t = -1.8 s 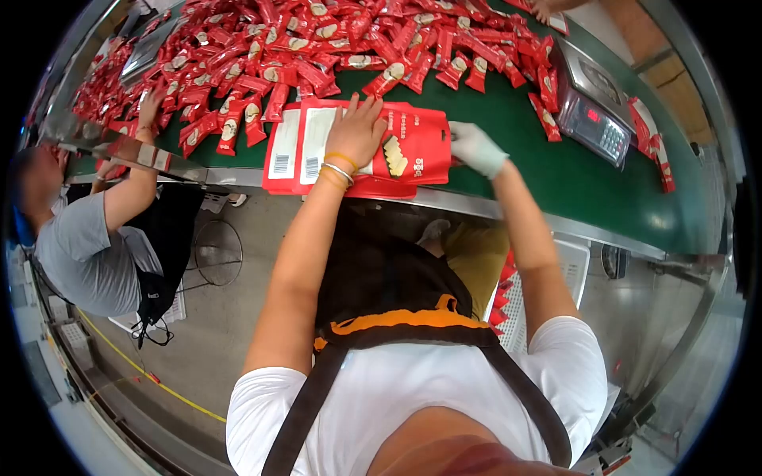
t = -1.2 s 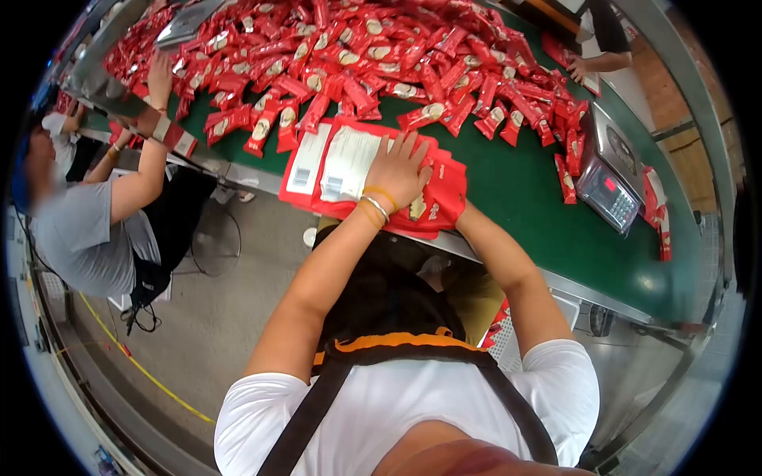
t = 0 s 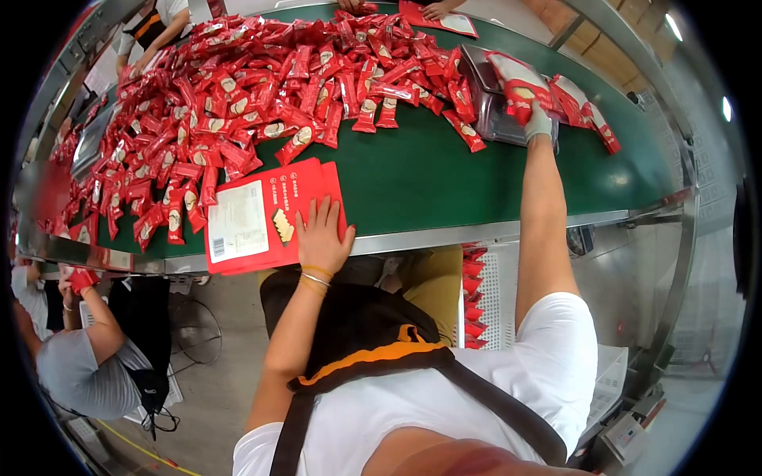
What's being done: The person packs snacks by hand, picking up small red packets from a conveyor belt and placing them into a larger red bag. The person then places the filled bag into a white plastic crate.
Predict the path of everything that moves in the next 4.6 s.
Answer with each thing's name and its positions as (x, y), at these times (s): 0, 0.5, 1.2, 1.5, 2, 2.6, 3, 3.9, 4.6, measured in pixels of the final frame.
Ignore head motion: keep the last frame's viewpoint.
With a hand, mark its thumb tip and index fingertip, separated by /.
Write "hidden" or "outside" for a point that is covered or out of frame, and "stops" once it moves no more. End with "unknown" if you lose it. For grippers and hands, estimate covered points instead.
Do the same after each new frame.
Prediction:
large red snack bag: (520, 83) (530, 92) (542, 98) (598, 252) (477, 376) (468, 378) hidden hidden hidden
left hand: (349, 225)/(334, 199) (349, 224)/(334, 200) (346, 222)/(335, 200) (347, 224)/(338, 201) (339, 218)/(332, 197) (307, 231)/(304, 211) (325, 236)/(322, 213) stops
right hand: (537, 93)/(536, 95) (544, 178)/(534, 181) (543, 103)/(546, 98) (614, 249)/(617, 238) (477, 380)/(478, 384) (461, 376)/(465, 390) (475, 257)/(469, 257) (274, 130)/(259, 110) (313, 150)/(315, 128)

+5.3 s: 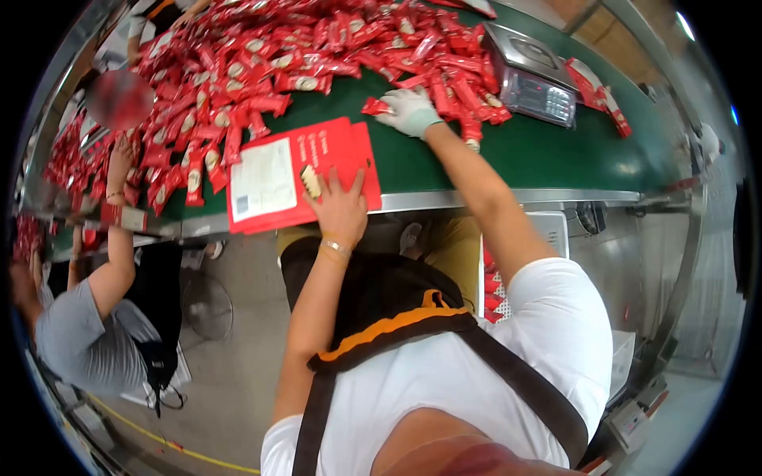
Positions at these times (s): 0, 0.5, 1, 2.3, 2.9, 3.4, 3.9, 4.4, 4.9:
large red snack bag: (293, 173) (293, 173) (293, 173) (287, 175) (287, 176) (333, 164) (337, 157) (336, 163) (336, 165)
handful of small red packets: hidden hidden (399, 117) (411, 146) (359, 166) hidden hidden hidden hidden
left hand: (361, 192)/(358, 167) (357, 188)/(351, 168) (357, 190)/(351, 165) (346, 164)/(338, 167) (335, 159)/(334, 165) (349, 133)/(349, 119) (309, 139)/(302, 113) (329, 141)/(318, 113) (329, 141)/(319, 116)
right hand: (379, 116)/(385, 97) (429, 112)/(435, 92) (407, 138)/(401, 100) (420, 163)/(416, 130) (376, 175)/(353, 150) (345, 166)/(329, 148) (344, 164)/(333, 151) (422, 137)/(437, 113) (454, 98)/(469, 79)

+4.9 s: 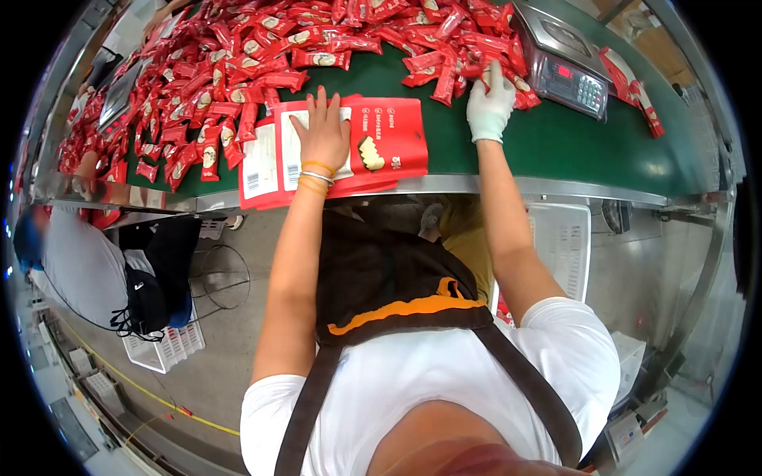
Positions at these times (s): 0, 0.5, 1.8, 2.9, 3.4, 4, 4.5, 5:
handful of small red packets: hidden hidden hidden (478, 92) (437, 137) hidden hidden hidden
small red snack packet: hidden hidden hidden (412, 89) (412, 89) (397, 85) (444, 131) hidden
right hand: (478, 79)/(493, 59) (475, 106)/(478, 85) (354, 142)/(345, 131) (484, 98)/(493, 77) (438, 149)/(428, 119) (402, 106)/(401, 96) (452, 139)/(446, 120) (372, 146)/(357, 135)

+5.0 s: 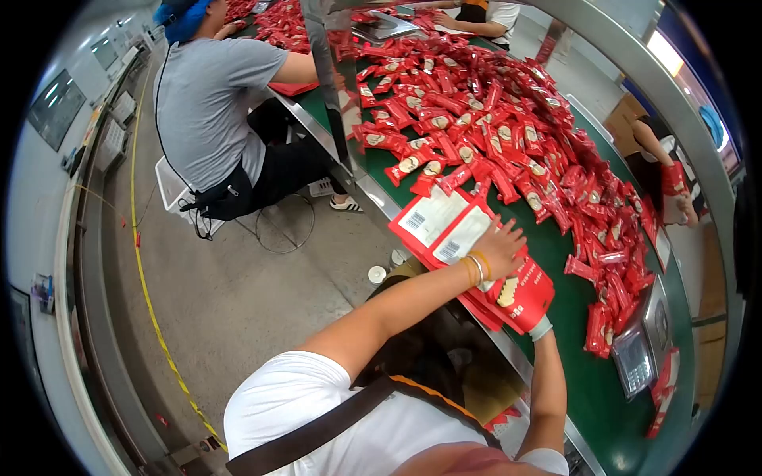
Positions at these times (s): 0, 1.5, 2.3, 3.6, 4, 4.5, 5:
large red snack bag: (492, 265) (662, 363) (656, 336) (597, 474) (512, 456) hidden hidden
left hand: (521, 257)/(522, 233) (520, 336)/(532, 309) (521, 336)/(530, 310) (518, 332)/(530, 315) stops
right hand: (506, 292)/(503, 273) (656, 384)/(662, 378) (640, 381)/(637, 358) outside (516, 463)/(508, 466) (514, 420)/(510, 421) (527, 418)/(528, 413)

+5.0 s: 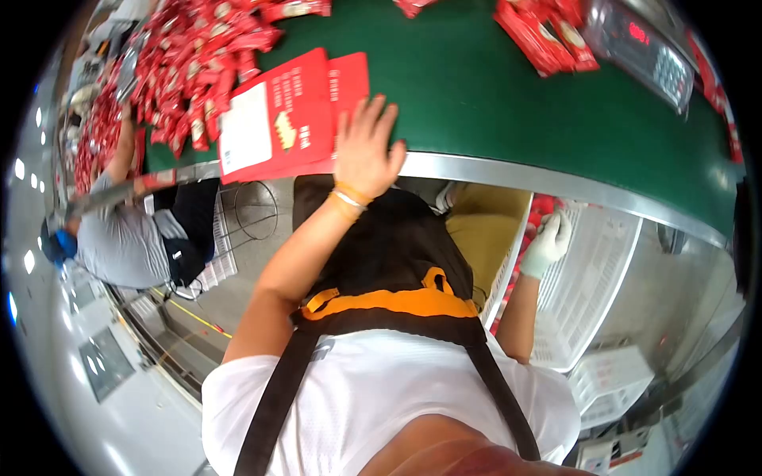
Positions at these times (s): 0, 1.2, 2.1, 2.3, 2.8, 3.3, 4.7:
large red snack bag: (276, 119) (276, 119) (276, 119) (276, 119) (272, 117) (277, 112) (315, 116)
handful of small red packets: hidden hidden (399, 71) (399, 71) (377, 76) (396, 69) hidden
left hand: (397, 138)/(391, 103) (297, 129)/(280, 106) (338, 130)/(325, 99) (336, 130)/(327, 100) (324, 108)/(309, 93) (315, 95)/(308, 89) (369, 126)/(370, 115)
right hand: (553, 213)/(551, 204) outside (469, 26)/(481, 9) (436, 102)/(452, 55) (379, 108)/(357, 81) (404, 102)/(378, 61) (372, 109)/(352, 92)

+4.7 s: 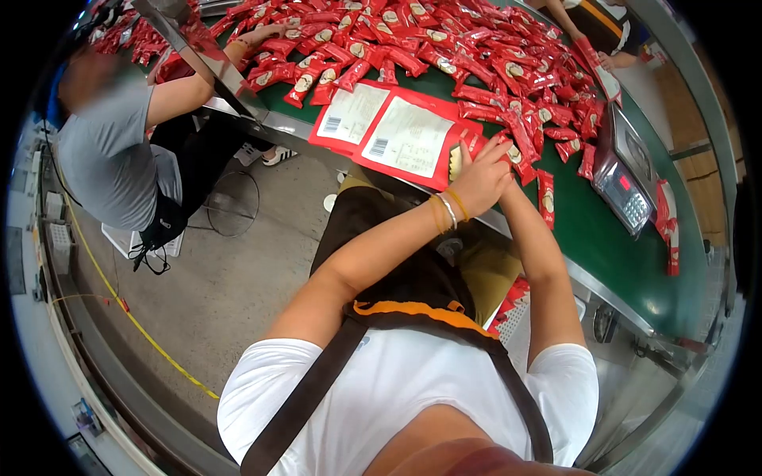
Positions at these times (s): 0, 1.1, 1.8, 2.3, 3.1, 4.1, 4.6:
large red snack bag: (429, 146) (457, 165) (446, 153) (437, 150) stops
handful of small red packets: hidden hidden hidden (549, 198) (527, 189) hidden hidden
handful of small red packets: hidden hidden hidden hidden (519, 144) (523, 99) (541, 130)
left hand: (501, 174)/(498, 169) (464, 99)/(457, 96) (433, 110)/(440, 102) (449, 128)/(447, 100) stops
right hand: (459, 166)/(449, 146) (471, 167)/(467, 150) (452, 155)/(448, 140) (504, 154)/(508, 140) (527, 213)/(537, 187) (531, 114)/(535, 95) (540, 148)/(557, 123)

